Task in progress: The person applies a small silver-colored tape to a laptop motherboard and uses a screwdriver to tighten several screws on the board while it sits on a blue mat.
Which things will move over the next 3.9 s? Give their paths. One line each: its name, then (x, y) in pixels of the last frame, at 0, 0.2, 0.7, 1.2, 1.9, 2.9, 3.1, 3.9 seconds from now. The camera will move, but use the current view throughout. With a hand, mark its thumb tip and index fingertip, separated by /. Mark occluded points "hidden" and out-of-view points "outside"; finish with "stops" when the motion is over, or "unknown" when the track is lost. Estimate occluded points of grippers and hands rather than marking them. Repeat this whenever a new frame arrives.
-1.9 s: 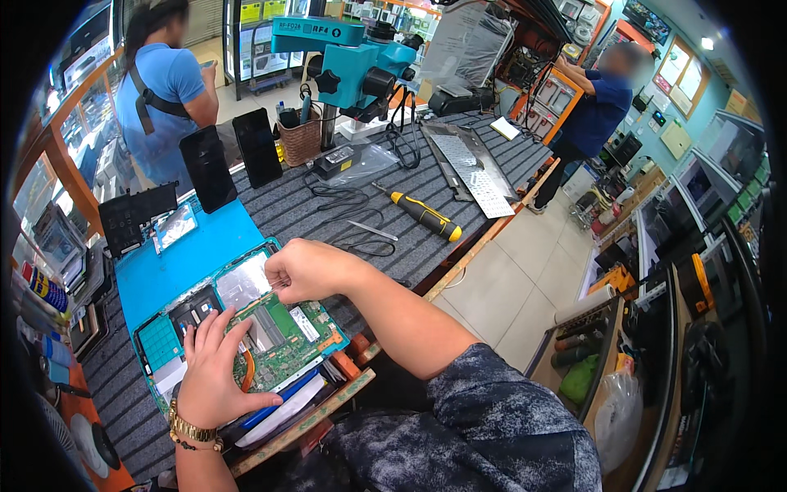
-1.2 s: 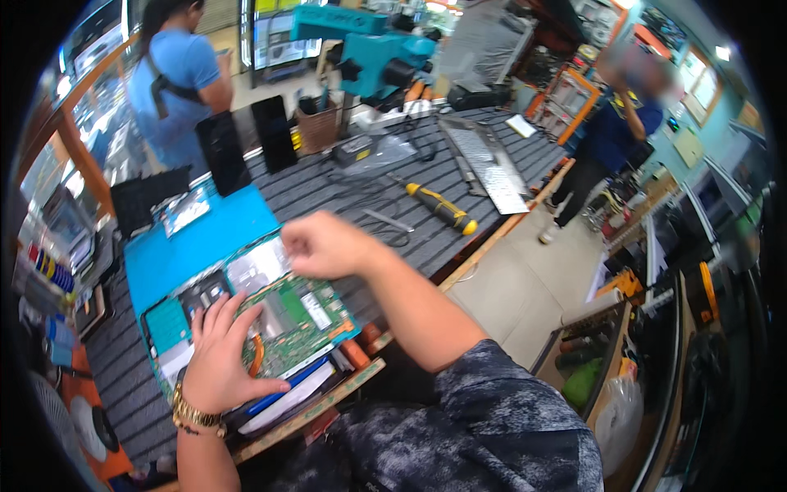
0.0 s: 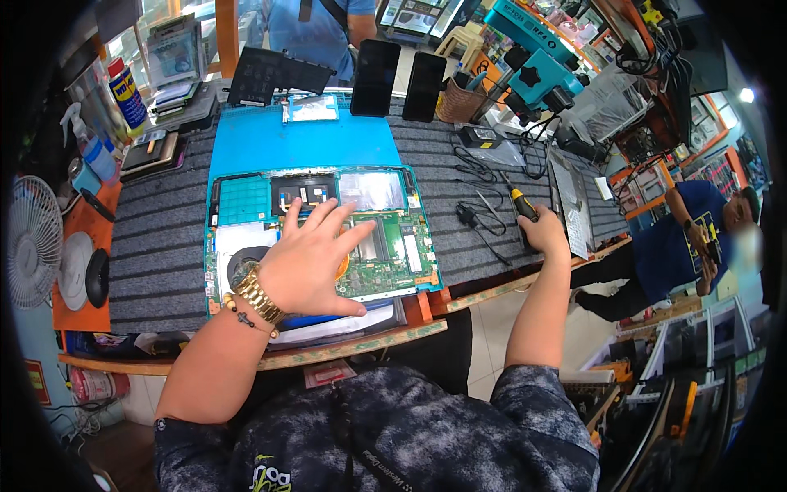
yellow and black electric screwdriver: (525, 209) (534, 205) (542, 204) (500, 128) (494, 127) (484, 139) (485, 146) (498, 138)
left hand: (360, 311)/(367, 225) (359, 305)/(366, 225) (360, 308)/(369, 226) (360, 310)/(367, 226) (348, 301)/(355, 218) (418, 286)/(414, 227) (420, 284)/(414, 226) (429, 273)/(420, 219)
right hand: (523, 216)/(536, 208) (531, 211)/(539, 207) (542, 215)/(530, 175) (480, 115)/(485, 115) (437, 121)/(454, 117) (423, 145)/(438, 141) (428, 154)/(440, 150) (497, 121)/(483, 125)

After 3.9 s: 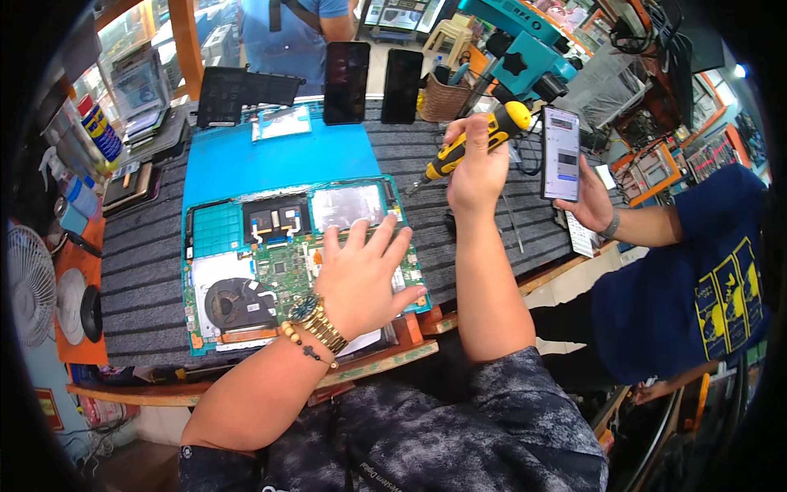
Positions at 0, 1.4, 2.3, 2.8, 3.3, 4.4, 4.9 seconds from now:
yellow and black electric screwdriver: (477, 140) (430, 142) (433, 144) (483, 146) (453, 162) (391, 185) (391, 185)
left hand: (418, 290)/(404, 232) (415, 288)/(403, 234) (416, 289)/(404, 234) (393, 245)/(384, 223) (366, 221)/(358, 222) (374, 241)/(371, 237) (374, 241)/(368, 243)
right hand: (480, 118)/(466, 123) (406, 129)/(417, 130) (414, 130)/(418, 131) (534, 123)/(491, 118) (451, 122)/(456, 128) (405, 207)/(401, 203) (404, 207)/(399, 205)

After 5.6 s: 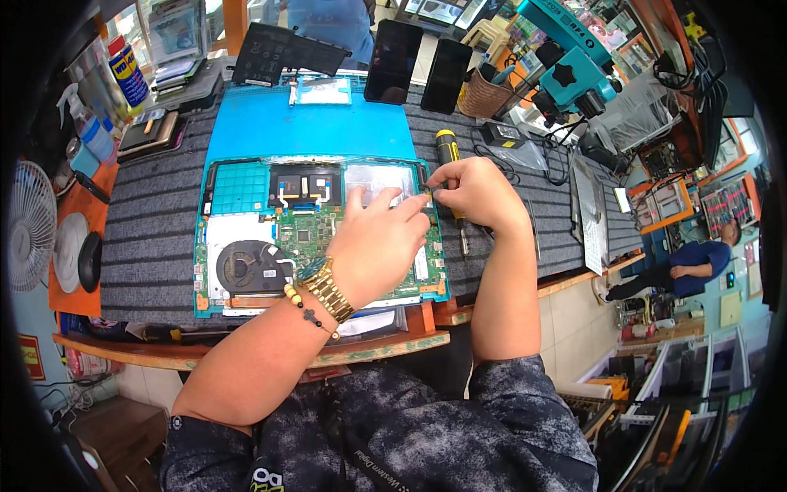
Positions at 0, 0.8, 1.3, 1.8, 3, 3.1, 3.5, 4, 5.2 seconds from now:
metal tweezers: (535, 230) (535, 230) hidden hidden (491, 169) (460, 175) (439, 183) (435, 189) (432, 195)
right hand: (441, 193)/(436, 182) (432, 201)/(432, 191) (429, 201)/(441, 191) (455, 183)/(459, 176) (501, 184)/(497, 169) (472, 182)/(464, 170) (450, 186)/(444, 181) (440, 193)/(437, 183) (440, 199)/(437, 190)

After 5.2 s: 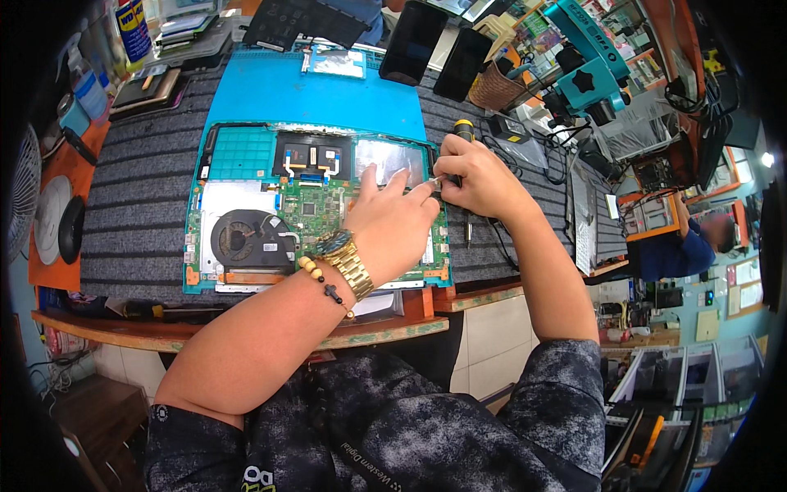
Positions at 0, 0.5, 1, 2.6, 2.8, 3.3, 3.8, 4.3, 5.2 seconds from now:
metal tweezers: (441, 180) (457, 162) (451, 178) (464, 172) (448, 178) (447, 174) (445, 174) (445, 171) (506, 177)
right hand: (446, 185)/(444, 176) (470, 174)/(465, 161) (464, 183)/(463, 175) (465, 180)/(474, 173) (450, 190)/(450, 180) (446, 180)/(448, 174) (445, 180)/(449, 175) (447, 178)/(449, 172) (487, 180)/(497, 183)

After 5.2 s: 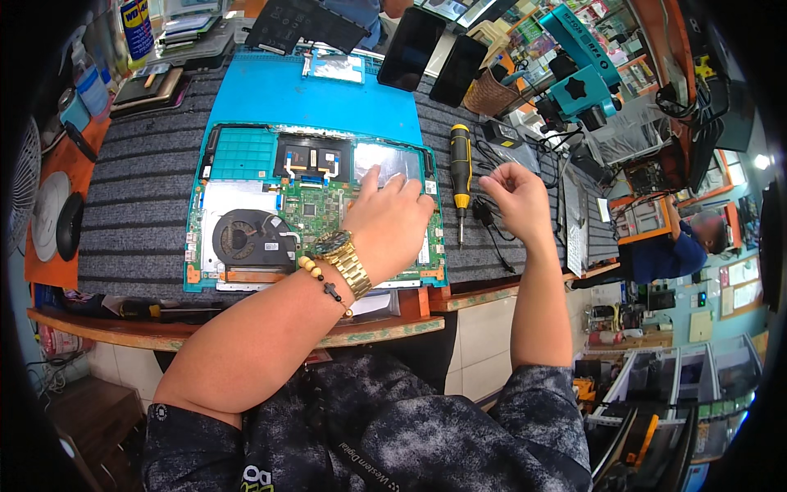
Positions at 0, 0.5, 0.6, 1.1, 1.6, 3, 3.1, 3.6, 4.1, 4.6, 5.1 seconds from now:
metal tweezers: (499, 181) (564, 248) (573, 268) (577, 281) hidden hidden hidden (575, 265) (542, 225) (444, 173) (442, 176)
left hand: (416, 219)/(413, 214) (415, 219)/(412, 215) (414, 219)/(411, 215) (414, 219)/(410, 215) (414, 219)/(411, 213) (414, 194)/(408, 195) (413, 194)/(406, 195) stops
right hand: (481, 183)/(490, 186) (553, 259)/(562, 269) (560, 275)/(566, 280) (563, 279)/(568, 296) (568, 283)/(571, 302) (568, 280)/(578, 288) (573, 275)/(582, 280) (567, 281)/(575, 279) (530, 229)/(535, 238) (447, 185)/(438, 173) (446, 189)/(439, 175)

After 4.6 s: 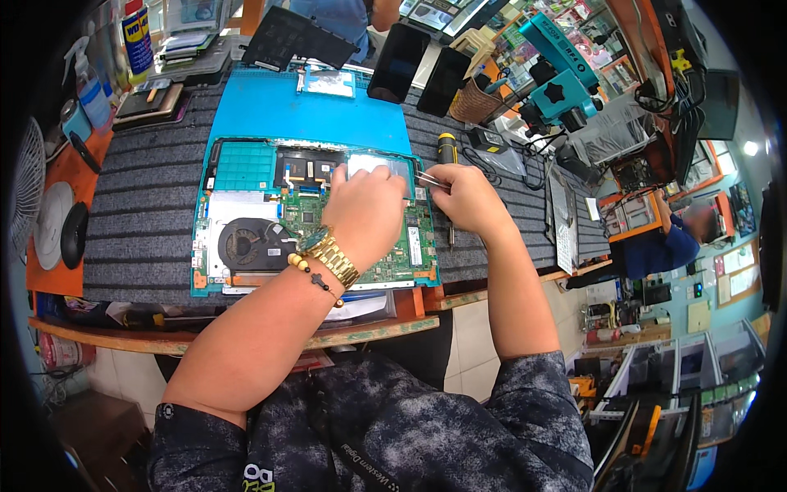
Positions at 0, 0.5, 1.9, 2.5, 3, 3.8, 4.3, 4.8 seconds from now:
right hand: (436, 191)/(427, 180) (435, 195)/(428, 182) (447, 192)/(450, 189) (452, 190)/(454, 190) (447, 191)/(454, 188) (453, 189)/(456, 187) (437, 191)/(426, 183) (437, 184)/(438, 181)

